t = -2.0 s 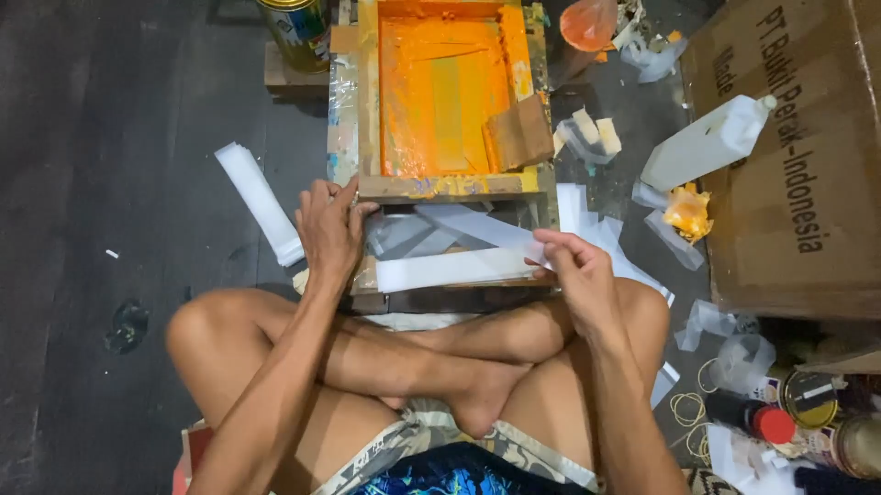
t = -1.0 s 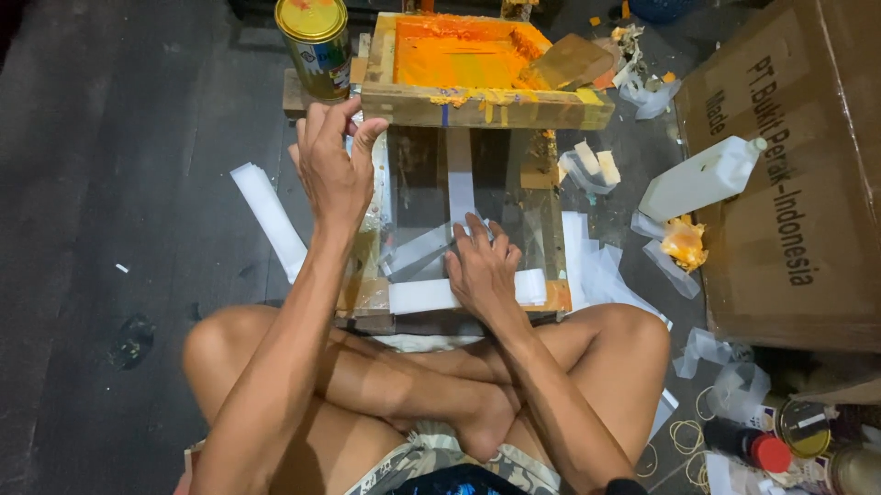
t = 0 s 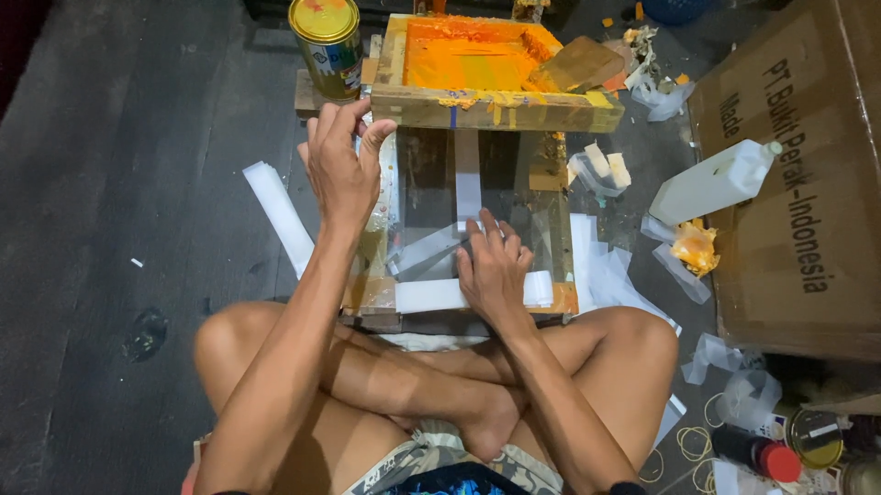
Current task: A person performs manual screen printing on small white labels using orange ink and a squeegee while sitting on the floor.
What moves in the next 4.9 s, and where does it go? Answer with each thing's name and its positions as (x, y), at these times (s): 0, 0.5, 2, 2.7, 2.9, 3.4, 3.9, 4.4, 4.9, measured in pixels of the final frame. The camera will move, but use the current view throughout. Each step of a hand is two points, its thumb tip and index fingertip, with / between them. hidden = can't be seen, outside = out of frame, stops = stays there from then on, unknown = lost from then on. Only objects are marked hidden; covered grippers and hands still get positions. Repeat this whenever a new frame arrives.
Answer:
wooden screen printing frame with orange ink: (482, 70) (468, 115) (462, 122) stops
wooden squeegee: (578, 66) (578, 66) (453, 123) (462, 101) (463, 75) (456, 173) (460, 85) (448, 159) (456, 159)
translucent white label strip: (467, 179) (467, 225) hidden hidden hidden hidden hidden hidden hidden
left hand: (396, 118)/(377, 102) (393, 216)/(380, 196) (406, 139)/(389, 139) stops
right hand: (461, 251)/(467, 224) (477, 268)/(474, 252) (473, 157)/(455, 144) (488, 139)/(467, 124) (475, 106)/(462, 89) (493, 207)/(467, 194) (482, 114)/(462, 106) (480, 187)/(467, 180) (488, 196)/(464, 184)

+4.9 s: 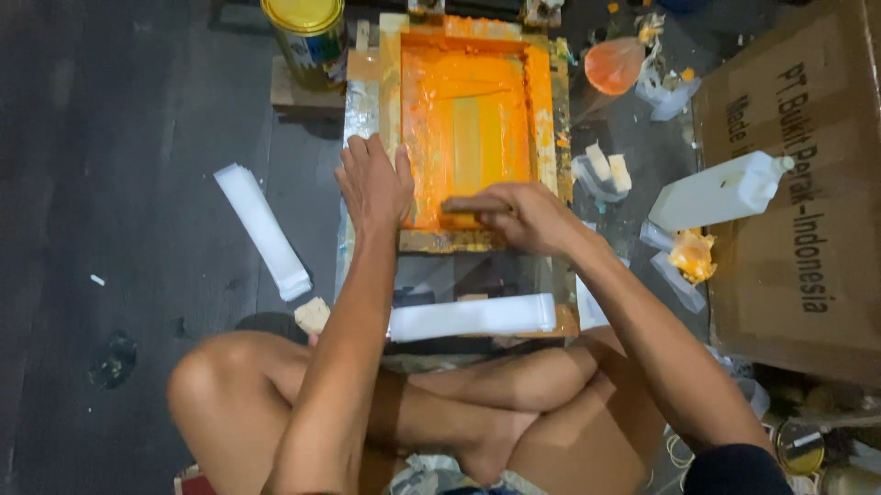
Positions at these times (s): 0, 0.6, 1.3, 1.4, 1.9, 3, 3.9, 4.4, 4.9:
wooden squeegee: (476, 206) (469, 176) (475, 141) (472, 111) (471, 209) (471, 203) (466, 122) (473, 240) (484, 134)
right hand: (496, 221)/(470, 206) (488, 186)/(467, 183) (496, 150)/(465, 135) (490, 125)/(464, 105) (493, 212)/(464, 204) (485, 201)/(471, 199) (471, 131)/(455, 117) (490, 243)/(470, 236) (492, 151)/(471, 128)

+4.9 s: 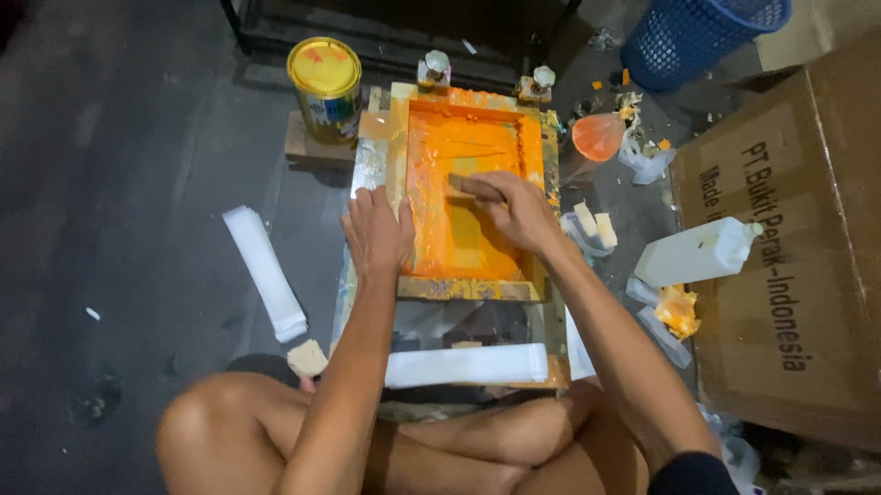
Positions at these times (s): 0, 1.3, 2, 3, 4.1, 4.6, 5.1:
wooden squeegee: (476, 187) (465, 165) (469, 279) (467, 256) (459, 226) (464, 273) (457, 172)
right hand: (484, 202)/(465, 181) (473, 174)/(454, 160) (483, 281)/(464, 276) (465, 259)/(458, 250) (470, 230)/(449, 220) (472, 281)/(452, 273) (462, 182)/(446, 168)

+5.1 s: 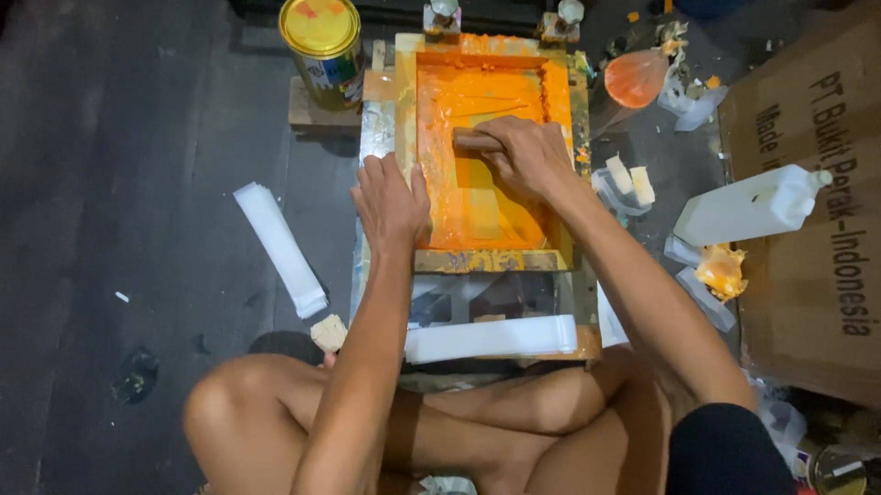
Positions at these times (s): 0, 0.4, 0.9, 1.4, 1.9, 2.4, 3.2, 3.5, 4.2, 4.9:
wooden screen printing frame with orange ink: (485, 151) (485, 151) (485, 151) (485, 151) (494, 148) (521, 100) (494, 147) (476, 169) stops
wooden squeegee: (485, 140) (496, 253) (534, 206) (565, 213) stops
translucent white label strip: hidden hidden hidden hidden (494, 294) (495, 239) (476, 360) (485, 341) (236, 217) (273, 253)
left hand: (416, 166)/(397, 161) (423, 176)/(401, 167) (420, 174)/(399, 168) (404, 255)/(393, 240) (430, 280)/(398, 241) (439, 182)/(397, 141) (430, 269)/(392, 229) (418, 296)/(392, 262) (242, 225)/(260, 241) (256, 243)/(267, 245)
right hand: (489, 150)/(472, 135) (512, 261)/(496, 249) (523, 222)/(537, 211) (557, 224)/(581, 205) (548, 330)/(555, 304) (492, 325)/(502, 289) (533, 369)/(532, 346) (548, 360)/(549, 330) (299, 293)/(306, 260) (317, 282)/(322, 263)

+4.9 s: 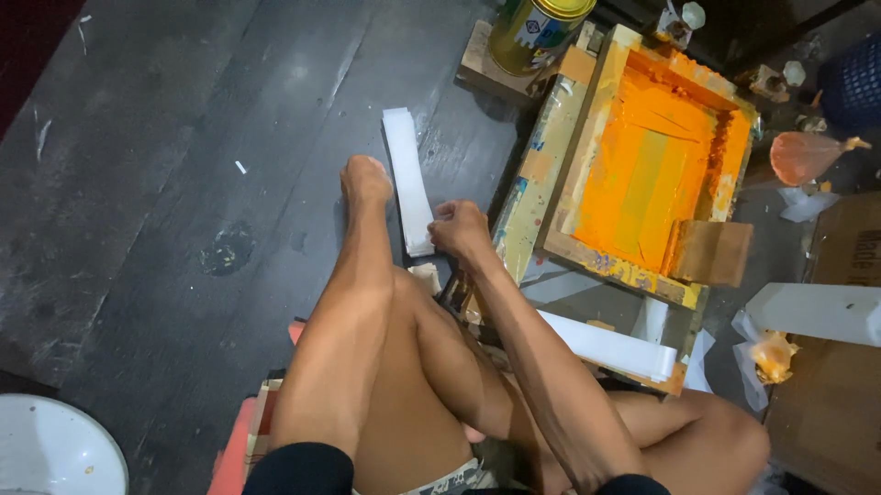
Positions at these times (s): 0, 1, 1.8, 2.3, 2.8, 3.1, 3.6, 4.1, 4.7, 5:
wooden screen printing frame with orange ink: (651, 168) (651, 168) (651, 168) (651, 168) (651, 168) (651, 168) (654, 198) (744, 172) (770, 173) (776, 176)
translucent white label strip: hidden hidden (594, 366) (595, 365) (679, 398) (664, 376) (634, 359) (651, 266) (655, 251) (651, 249)
left hand: (372, 167)/(380, 173) (385, 168)/(380, 174) (547, 360)/(552, 341) (560, 347)/(561, 350) (662, 366)/(670, 366) (599, 313)/(602, 285) (565, 270)/(555, 247) (690, 212)/(662, 167) (703, 201)/(672, 156) (707, 201)/(672, 156)
right hand: (433, 229)/(440, 213) (438, 217)/(431, 224) (622, 382)/(647, 362) (618, 375)/(658, 349) (712, 411)/(724, 403) (749, 415)/(762, 399) (701, 403)/(695, 385) (622, 356)/(634, 327) (592, 325)/(612, 298) (592, 325)/(612, 295)

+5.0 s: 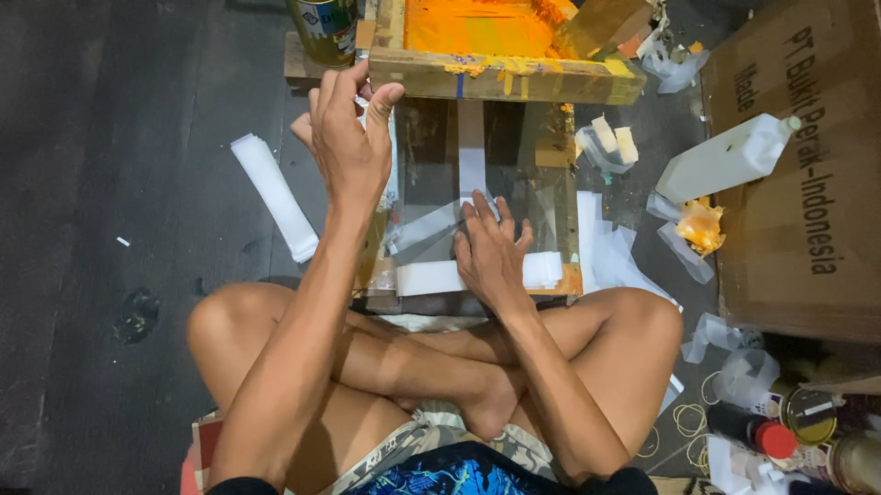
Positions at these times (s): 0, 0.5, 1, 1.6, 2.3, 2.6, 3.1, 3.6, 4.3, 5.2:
wooden screen printing frame with orange ink: (496, 41) (492, 48) (469, 96) stops
wooden squeegee: (606, 25) (606, 25) (606, 25) (538, 106) (469, 130) (472, 153) (470, 45) (469, 152) (470, 54) (472, 75)
left hand: (403, 86)/(376, 63) (401, 104)/(373, 78) (402, 206)/(383, 183) (410, 100)/(389, 105) (401, 112)/(388, 112) (400, 109)/(387, 108) (399, 105)/(387, 106) (401, 110)/(388, 107) (401, 104)/(387, 103) (403, 112)/(390, 110)
right hand: (460, 239)/(466, 206) (473, 239)/(471, 212) (488, 242)/(479, 222) (525, 136)/(540, 126) (489, 157)/(473, 145) (498, 185)/(476, 170) (488, 69)/(472, 56) (497, 178)/(476, 169) (485, 75)/(473, 63) (495, 108)/(479, 97)

